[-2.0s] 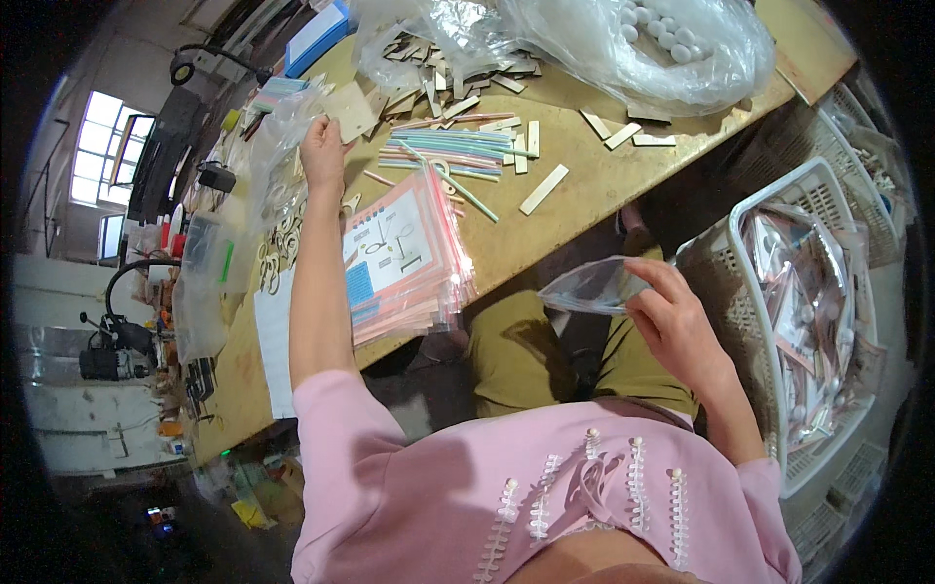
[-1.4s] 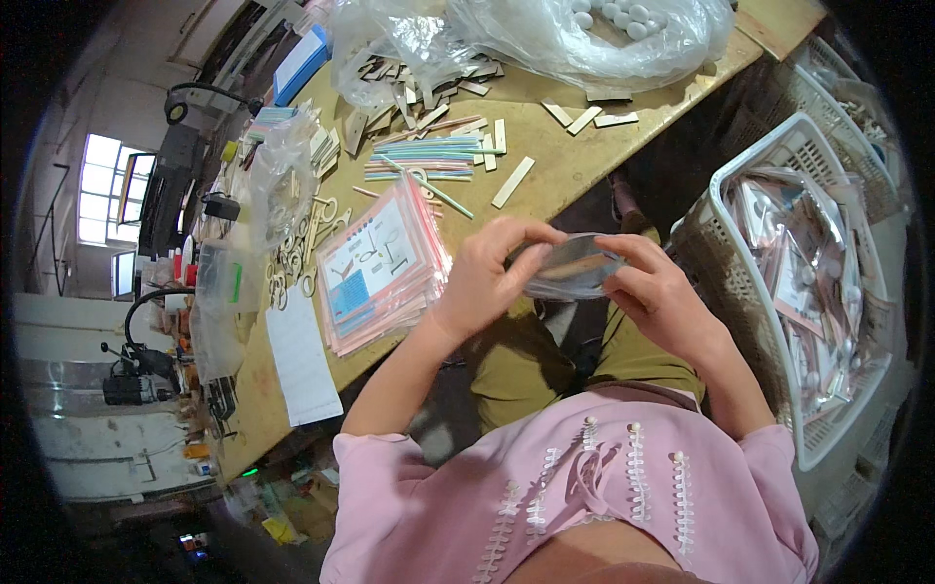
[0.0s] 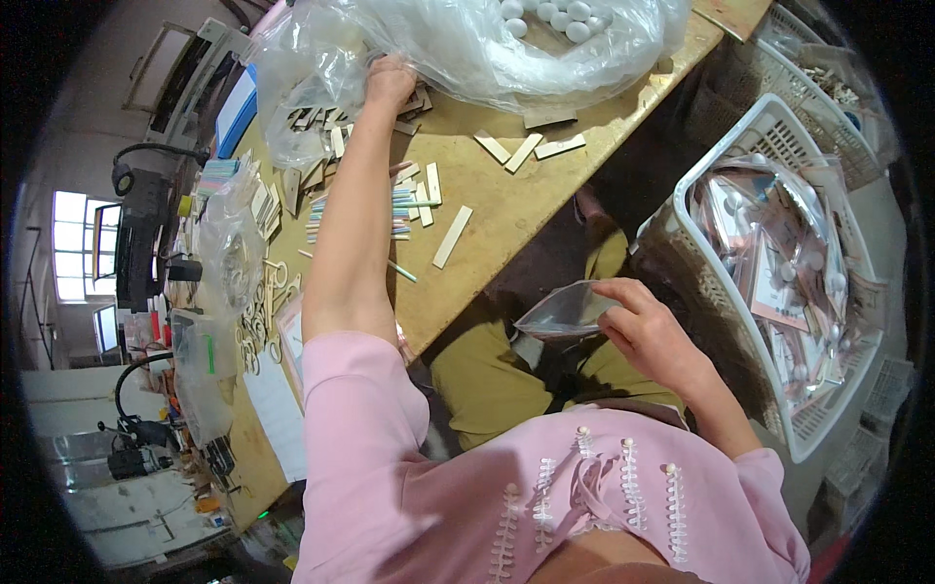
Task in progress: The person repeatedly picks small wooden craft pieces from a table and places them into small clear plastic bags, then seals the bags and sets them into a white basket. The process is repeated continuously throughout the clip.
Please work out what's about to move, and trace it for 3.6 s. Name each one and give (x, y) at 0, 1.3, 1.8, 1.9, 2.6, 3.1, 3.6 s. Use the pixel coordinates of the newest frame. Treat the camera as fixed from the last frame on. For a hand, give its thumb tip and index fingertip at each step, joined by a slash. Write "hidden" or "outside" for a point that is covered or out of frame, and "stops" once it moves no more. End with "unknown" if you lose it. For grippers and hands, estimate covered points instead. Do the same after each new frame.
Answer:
clear zip bag with instruction card: (565, 312) (593, 348) (598, 322) (604, 312) (631, 297) (659, 279) (607, 364)
small wooden strips: hidden (448, 129) (521, 216) (564, 271) (621, 309) (636, 290) hidden
white foam ball: hidden hidden hidden hidden (533, 16) (618, 225) hidden
left hand: (411, 61)/(406, 58) (459, 134)/(444, 129) (502, 222)/(498, 208) (553, 278)/(548, 257) (533, 36)/(532, 18) (626, 235)/(630, 182) (525, 330)/(526, 330)
right hand: (608, 331)/(612, 323) (623, 345)/(631, 339) (624, 315)/(631, 311) (622, 311)/(627, 306) (640, 321)/(647, 316) (658, 306)/(665, 301) (642, 325)/(642, 321)

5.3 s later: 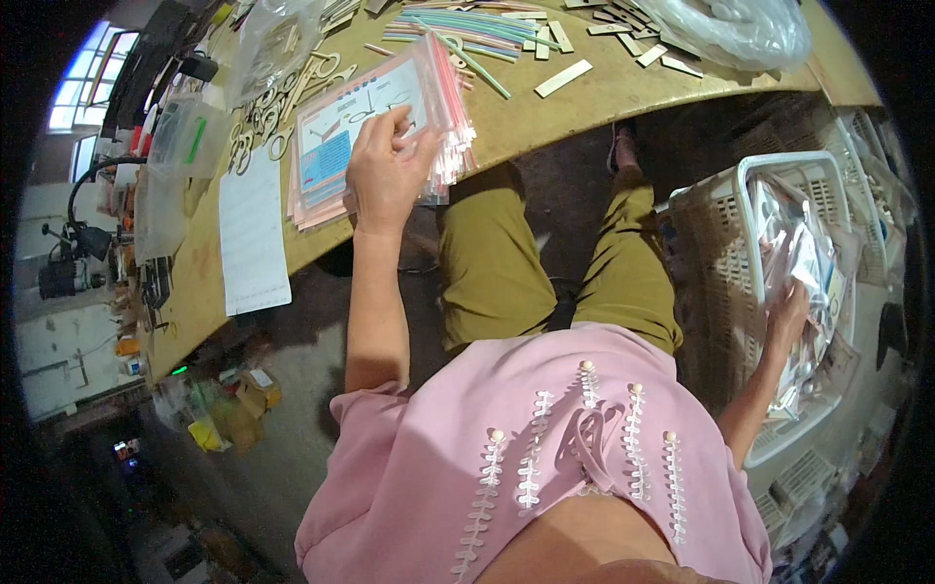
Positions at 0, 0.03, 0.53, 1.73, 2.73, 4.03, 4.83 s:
clear zip bag with instruction card: (351, 131) (351, 131) (354, 128) (602, 218) (586, 255) (577, 239) (552, 233)
green straw: (467, 61) (467, 61) (467, 61) (467, 61) (467, 61) (566, 252) hidden
left hand: (424, 126)/(414, 114) (423, 123)/(413, 111) (403, 117)/(406, 113) (572, 267)/(583, 254) (557, 243)/(553, 243) (564, 247)/(567, 241) (285, 154)/(280, 149)
right hand: (787, 287)/(794, 276) (786, 283)/(792, 272) (678, 205)/(671, 191) (610, 250)/(605, 264) (625, 279)/(620, 265) (603, 275)/(598, 263) (600, 258)/(601, 251)

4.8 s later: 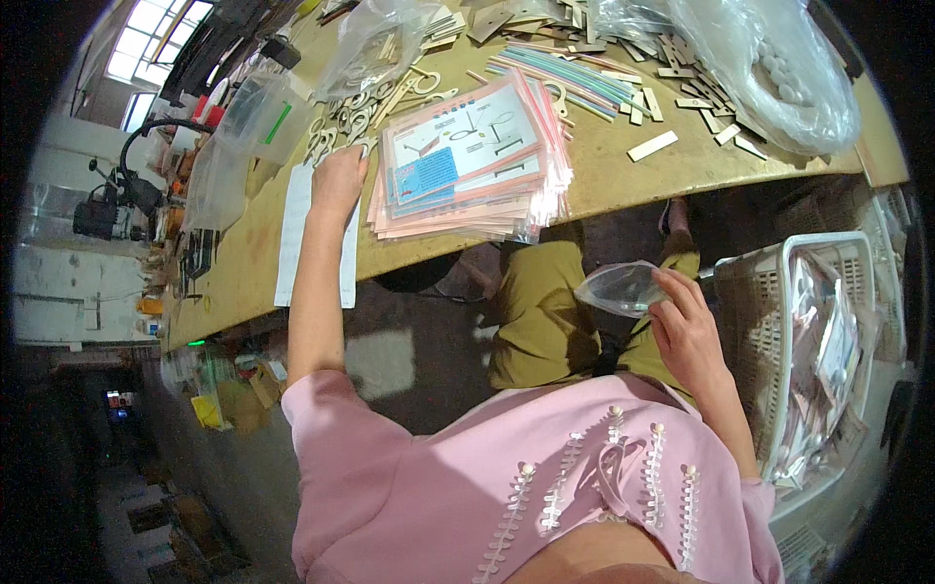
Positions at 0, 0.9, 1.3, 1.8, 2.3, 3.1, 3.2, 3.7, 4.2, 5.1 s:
clear zip bag with instruction card: (621, 288) (623, 279) (625, 264) (624, 251) (651, 254) (660, 284) (661, 287) (669, 287) (680, 290) (690, 284)
wooden ring piece: (355, 143) (623, 293) (627, 281) (628, 270) hidden hidden hidden hidden hidden hidden
thin wooden stick: hidden (408, 75) (441, 77) hidden hidden hidden hidden hidden hidden hidden
flat wooden plate: (489, 20) (489, 20) (489, 20) (489, 20) (500, 17) (654, 306) hidden hidden hidden hidden
small wooden strips: hidden hidden hidden hidden hidden hidden hidden hidden (648, 63) (550, 20)
left hand: (365, 159)/(359, 152) (412, 83)/(408, 81) (432, 70)/(431, 65) (542, 60)/(537, 25) (474, 19)/(471, 14) (556, 18)/(541, 10) (548, 16)/(533, 8) (551, 26)/(544, 22) (651, 73)/(642, 63) (558, 21)/(556, 29)
right hand: (657, 317)/(660, 310) (656, 310)/(661, 304) (660, 296)/(665, 289) (658, 286)/(671, 282) (680, 292)/(689, 286) (683, 317)/(692, 312) (683, 323)/(691, 318) (687, 321)/(695, 315) (700, 325)/(709, 320) (713, 320)/(722, 313)

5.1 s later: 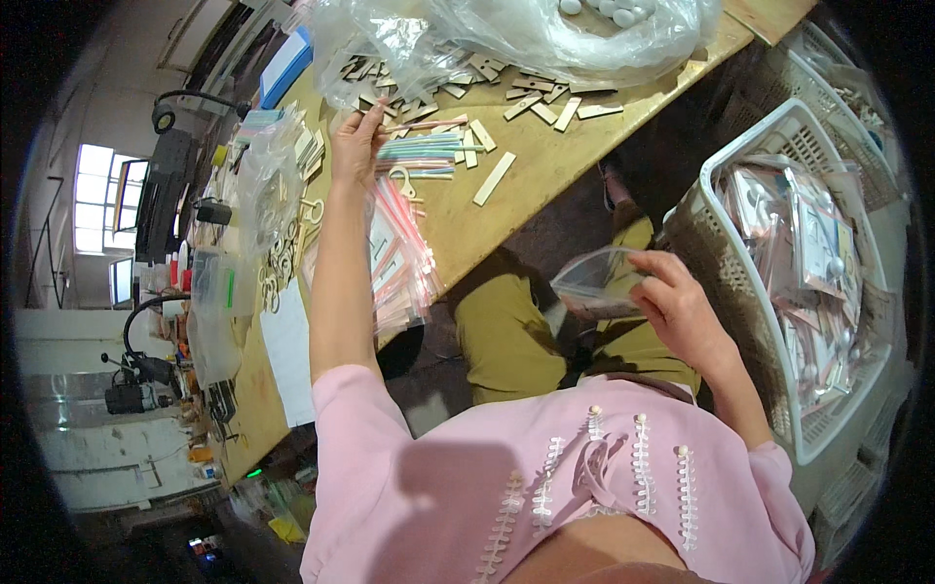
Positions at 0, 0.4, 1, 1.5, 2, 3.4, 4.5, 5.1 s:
clear zip bag with instruction card: (599, 282) (584, 250) (633, 274) (645, 261) (629, 272) (864, 271) (790, 188) hidden
small wooden strips: (374, 108) (561, 217) hidden hidden hidden hidden hidden hidden
white foam ball: hidden hidden (615, 14) (644, 120) (653, 286) hidden hidden hidden
left hand: (380, 104)/(384, 112) (554, 227)/(555, 218) (611, 18)/(617, 2) (611, 27)/(610, 10) (577, 282)/(577, 270) (558, 311)/(557, 311) (579, 330)/(579, 328) (591, 341)/(596, 335)
right hand: (641, 302)/(645, 293) (623, 278)/(631, 269) (661, 308)/(669, 303) (677, 296)/(684, 287) (659, 300)/(655, 290) unknown

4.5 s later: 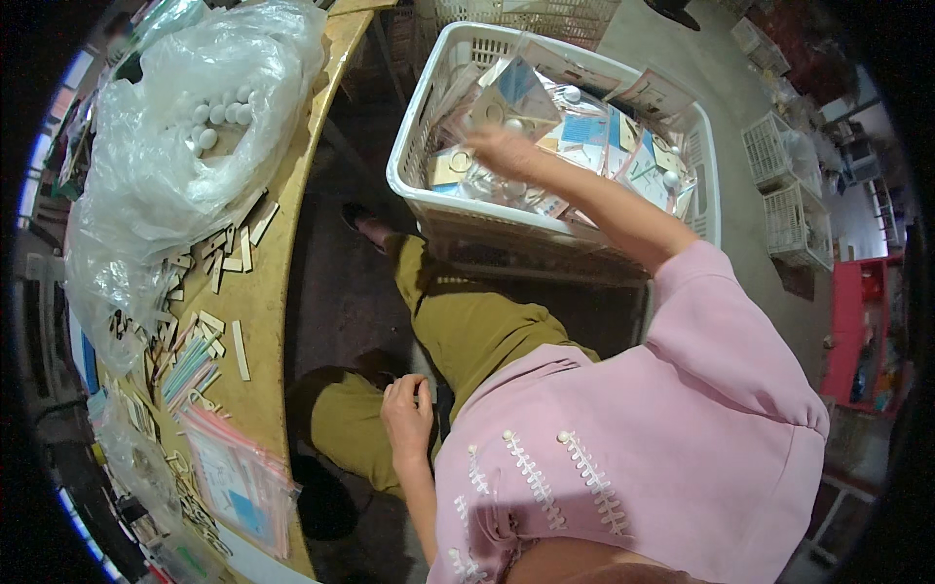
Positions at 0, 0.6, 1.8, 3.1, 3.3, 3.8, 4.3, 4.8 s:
clear zip bag with instruction card: (231, 482) (231, 482) (230, 489) (275, 395) (359, 344) (441, 327) (383, 373) (406, 375)
left hand: (421, 381)/(421, 380) (439, 379)/(440, 371) (240, 450)/(236, 451) (373, 423)/(365, 422) (441, 394)/(435, 392) (454, 379)/(451, 372) (363, 391)/(364, 389) (403, 390)/(398, 390)
right hand: (473, 162)/(462, 148) (553, 160)/(557, 146) (436, 188)/(428, 186) (374, 413)/(384, 409) (433, 365)/(452, 374) (436, 377)/(454, 378) (428, 378)/(441, 389) (455, 349)/(434, 345)

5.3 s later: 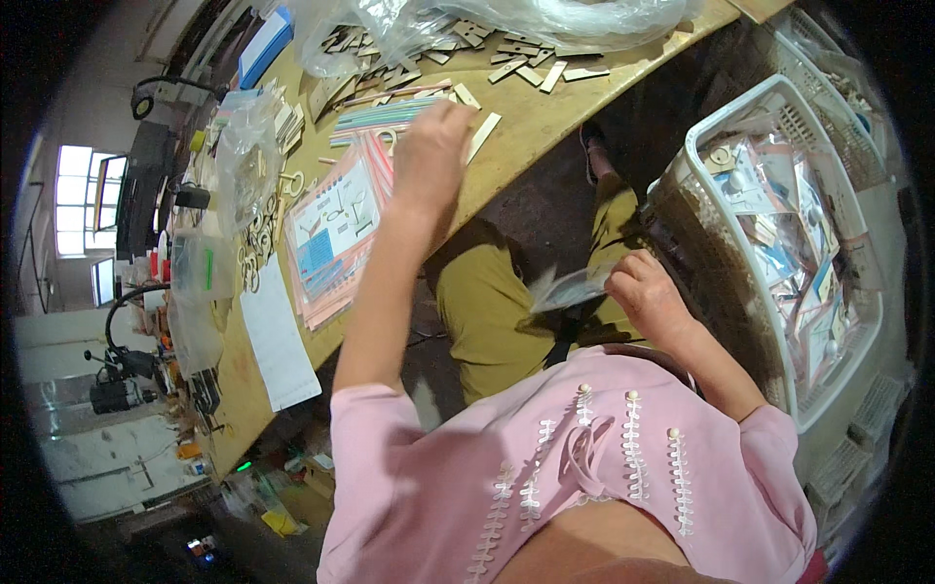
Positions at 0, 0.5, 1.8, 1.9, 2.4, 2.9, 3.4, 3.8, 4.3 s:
clear zip bag with instruction card: (573, 289) (578, 271) (544, 272) (545, 270) (533, 268) (543, 264) (545, 255) (503, 237) (531, 237)
green straw: hidden (359, 96) (558, 273) (560, 271) (552, 271) (561, 272) (561, 265) (508, 255) hidden
wooden ring piece and thin stick: hidden hidden hidden hidden hidden (257, 237) (247, 245) (357, 221) (509, 248)
left hand: (468, 132)/(471, 115) (345, 91)/(336, 82) (274, 244)/(271, 243) (274, 244)/(272, 243) (286, 221)/(281, 217) (271, 238)/(266, 238) (250, 247)/(246, 247) (343, 229)/(341, 218) (505, 248)/(499, 218)
right hand: (615, 294)/(612, 291) (615, 285)/(619, 278) (588, 281)/(589, 276) (587, 281)/(588, 275) (577, 275)/(575, 271) (588, 271)/(587, 265) (588, 267)/(591, 261) (555, 256)/(562, 248) (562, 262)/(566, 253)

